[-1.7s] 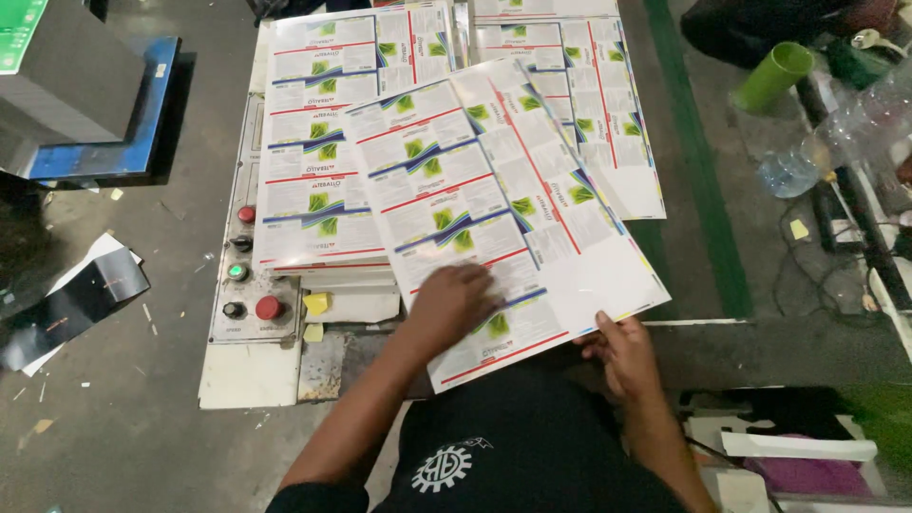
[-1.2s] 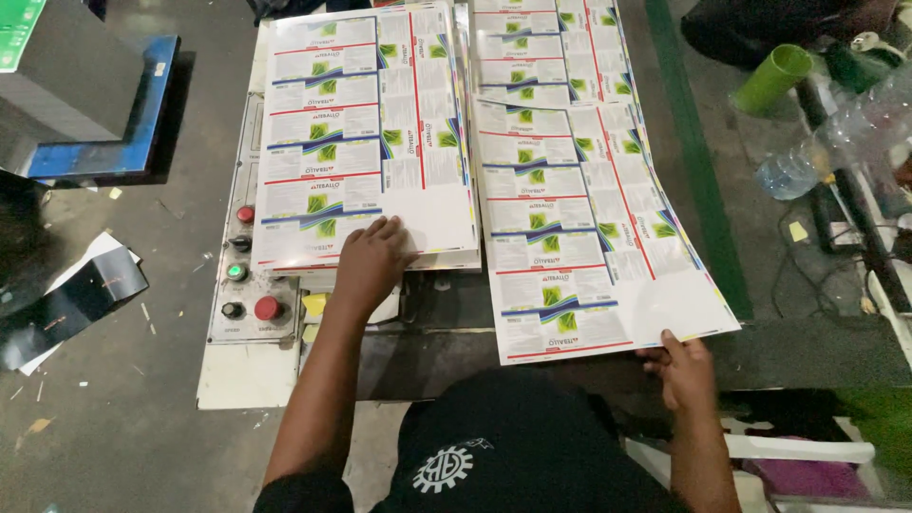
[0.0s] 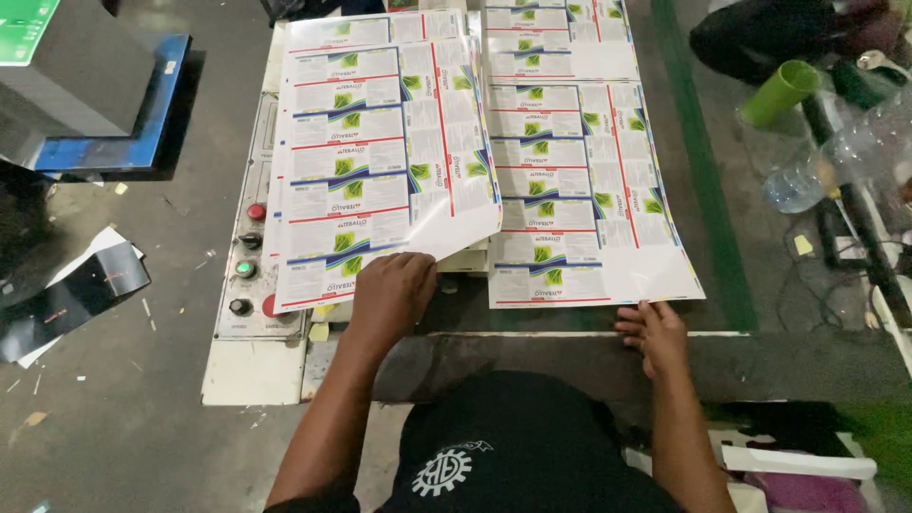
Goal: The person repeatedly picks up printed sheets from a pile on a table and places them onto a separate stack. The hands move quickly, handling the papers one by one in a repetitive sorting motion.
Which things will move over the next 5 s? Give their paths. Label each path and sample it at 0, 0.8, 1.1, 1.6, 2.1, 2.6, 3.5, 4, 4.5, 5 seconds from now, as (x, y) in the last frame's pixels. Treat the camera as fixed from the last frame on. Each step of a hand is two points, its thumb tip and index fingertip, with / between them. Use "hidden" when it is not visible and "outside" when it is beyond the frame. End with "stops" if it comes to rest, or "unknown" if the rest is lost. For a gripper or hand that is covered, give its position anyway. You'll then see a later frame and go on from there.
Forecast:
printed label sheet: (581, 188) (572, 25) (572, 25) (572, 25) (572, 25) (572, 25) hidden hidden hidden hidden
printed label sheet: (385, 165) (490, 226) (555, 222) (607, 239) (598, 231) (583, 178) (578, 16) stops
printed label sheet: hidden (371, 126) (371, 126) (384, 136) (399, 158) (399, 161) (453, 186) (540, 204) (602, 221) (584, 174)
left hand: (433, 271)/(428, 268) (518, 319)/(518, 300) (439, 257)/(422, 221) (405, 251)/(403, 241) (421, 258)/(419, 254) (428, 271)/(425, 266) (529, 320)/(523, 308) (473, 271)/(465, 247) (426, 261)/(426, 238) (416, 261)/(420, 249)
right hand: (642, 304)/(641, 299) (600, 322)/(591, 322) (648, 329)/(644, 326) (688, 354)/(683, 348) (671, 342)/(665, 339) (646, 275)/(641, 275) (571, 310)/(542, 307) (630, 315)/(628, 305) (678, 346)/(675, 338) (634, 276)/(632, 274)

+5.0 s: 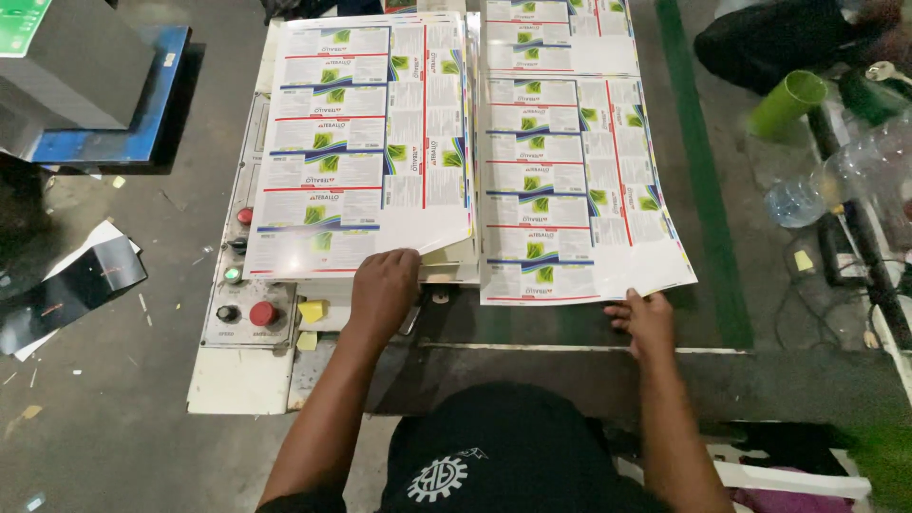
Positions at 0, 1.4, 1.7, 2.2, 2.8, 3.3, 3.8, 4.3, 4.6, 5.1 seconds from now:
printed label sheet: (579, 188) (604, 45) (604, 45) (604, 45) (604, 45) (604, 45) hidden hidden hidden hidden
printed label sheet: (365, 140) (593, 238) (616, 261) (591, 211) (583, 44) stops
printed label sheet: hidden (374, 138) (383, 153) (390, 159) (410, 198) (491, 231) (620, 244) (632, 247) (610, 212) (615, 25)
printed label sheet: hidden hidden hidden hidden (377, 132) (377, 132) (377, 132) (417, 143) (415, 146) (402, 161)
left hand: (408, 273)/(411, 261) (419, 283)/(404, 240) (387, 273)/(391, 267) (402, 280)/(399, 277) (467, 312)/(468, 299) (489, 308)/(488, 293) (409, 282)/(392, 241) (386, 255)/(387, 249) (391, 259)/(392, 253) (411, 285)/(411, 265)
right hand: (630, 290)/(628, 287) (670, 339)/(673, 329) (684, 366)/(682, 358) (654, 314)/(654, 305) (587, 313)/(582, 299) (583, 312)/(576, 310) (665, 339)/(659, 334) (672, 355)/(668, 349) (634, 316)/(631, 314) (618, 295)/(620, 281)

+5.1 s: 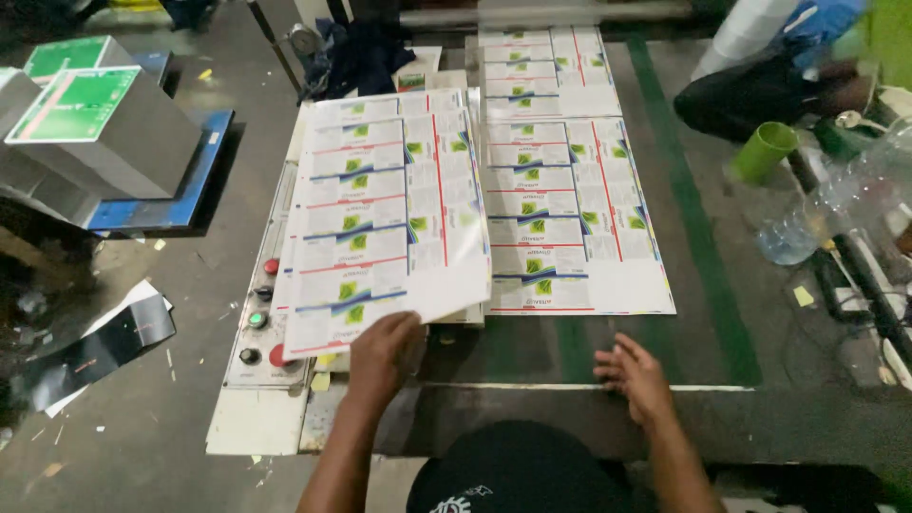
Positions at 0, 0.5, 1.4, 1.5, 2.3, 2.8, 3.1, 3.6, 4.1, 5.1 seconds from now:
printed label sheet: (388, 225) (469, 275) (605, 292) (598, 289) (568, 218) (563, 165) stops
printed label sheet: hidden (384, 200) (384, 200) (384, 200) (377, 202) (423, 244) (470, 247) (589, 269) (582, 278) (570, 183)
printed label sheet: hidden hidden hidden hidden hidden (328, 138) (328, 138) (328, 138) (382, 189) (446, 260)
left hand: (415, 337)/(415, 318) (521, 381)/(518, 362) (407, 320)/(395, 292) (409, 320)/(394, 290) (388, 306)/(388, 305) (478, 351)/(481, 332) (508, 359)/(503, 334) (402, 322)/(392, 292) (387, 306)/(390, 295) (512, 381)/(511, 361)
right hand: (622, 344)/(624, 330) (533, 355)/(524, 358) (677, 397)/(676, 389) (671, 396)/(670, 387) (610, 296)/(607, 290) (551, 346)/(544, 332) (566, 338)/(558, 335) (662, 379)/(655, 378) (653, 397)/(647, 395) (544, 362)/(533, 356)

